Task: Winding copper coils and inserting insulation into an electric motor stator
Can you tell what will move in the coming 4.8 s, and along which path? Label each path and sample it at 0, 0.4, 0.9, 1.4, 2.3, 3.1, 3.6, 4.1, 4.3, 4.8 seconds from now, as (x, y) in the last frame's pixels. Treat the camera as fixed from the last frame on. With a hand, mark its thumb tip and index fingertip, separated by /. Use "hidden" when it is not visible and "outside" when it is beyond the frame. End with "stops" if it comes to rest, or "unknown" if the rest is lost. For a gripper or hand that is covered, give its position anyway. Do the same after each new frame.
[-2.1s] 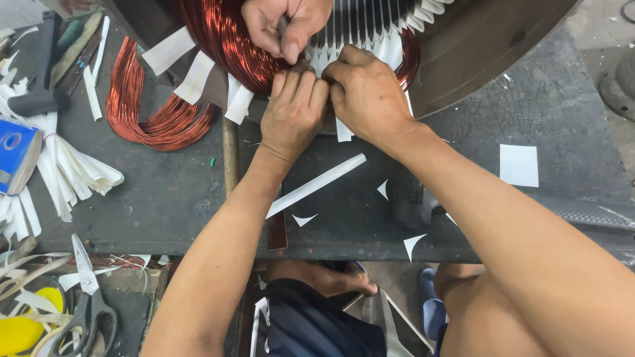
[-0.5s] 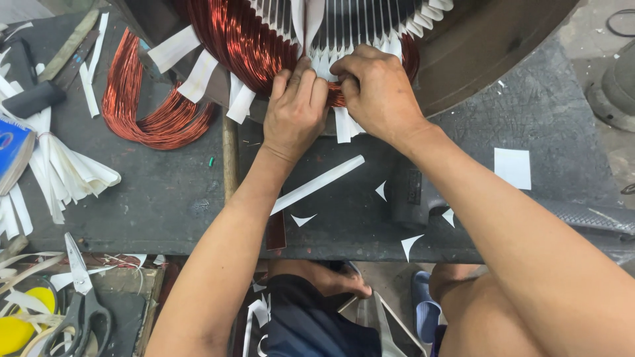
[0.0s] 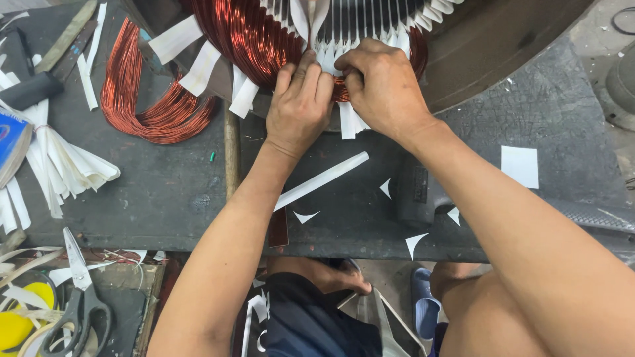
wide white paper guide sheets: (310, 20) (310, 20) (310, 20) (310, 20) (310, 20) (307, 10) outside outside outside outside
left hand: (323, 76)/(324, 89) (323, 77)/(324, 90) (322, 76)/(324, 89) (321, 77)/(323, 89) (320, 79)/(324, 90) (319, 77)/(327, 77) (315, 78)/(324, 72) (315, 79)/(318, 76) (318, 84)/(322, 78) (315, 73)/(316, 77)
right hand: (356, 71)/(338, 67) (357, 71)/(338, 66) (357, 74)/(338, 70) (357, 74)/(338, 69) (355, 74)/(338, 71) (309, 16)/(332, 53) (312, 12)/(326, 45) (308, 14)/(332, 39) (310, 12)/(337, 42) outside/(355, 7)

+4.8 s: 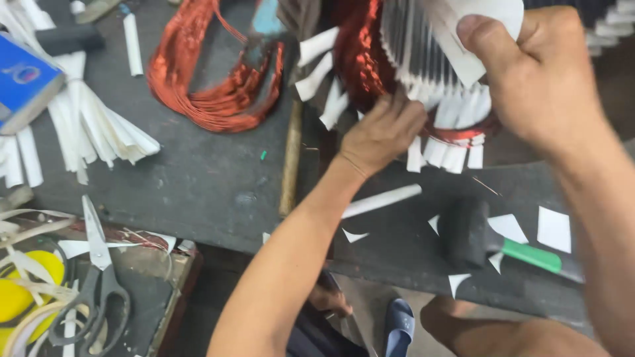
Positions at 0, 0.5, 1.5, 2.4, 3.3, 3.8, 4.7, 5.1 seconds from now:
long narrow white insulation strip: (381, 200) (381, 200) (381, 200) (381, 200) (381, 200) (381, 200) (451, 142) (472, 134)
wide white paper guide sheets: (474, 35) (465, 18) hidden (509, 195) stops
left hand: (424, 113)/(416, 115) (424, 117)/(418, 120) (421, 120)/(411, 121) (418, 118)/(410, 120) (406, 122)/(411, 124) (410, 129)/(419, 113) (416, 111)/(413, 117) (411, 118)/(411, 121)
right hand: (469, 22)/(519, 76) (406, 45)/(442, 78) unknown

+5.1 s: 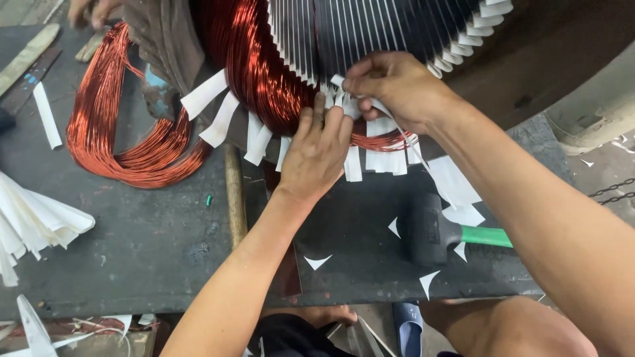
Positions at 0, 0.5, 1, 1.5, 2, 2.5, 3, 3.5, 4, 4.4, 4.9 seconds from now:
long narrow white insulation strip: (399, 129) (407, 130) (410, 142) (402, 149) (363, 174) (351, 170) (349, 178) (376, 165) (374, 180) (379, 184) (391, 187)
left hand: (339, 126)/(341, 128) (337, 126)/(341, 128) (333, 127)/(342, 117) (331, 128)/(340, 122) (331, 148)/(338, 123) (326, 153)/(331, 123) (334, 147)/(333, 120) (331, 139)/(336, 127) (340, 137)/(340, 124) (344, 143)/(329, 118) (351, 137)/(329, 100)
right hand: (346, 84)/(350, 76) (330, 89)/(336, 95) (325, 88)/(330, 96) (319, 92)/(324, 94) (323, 85)/(326, 89) (318, 84)/(325, 90) (323, 89)/(323, 94) (335, 81)/(342, 73) (340, 112)/(318, 95) (344, 113)/(316, 102) (349, 122)/(326, 122)

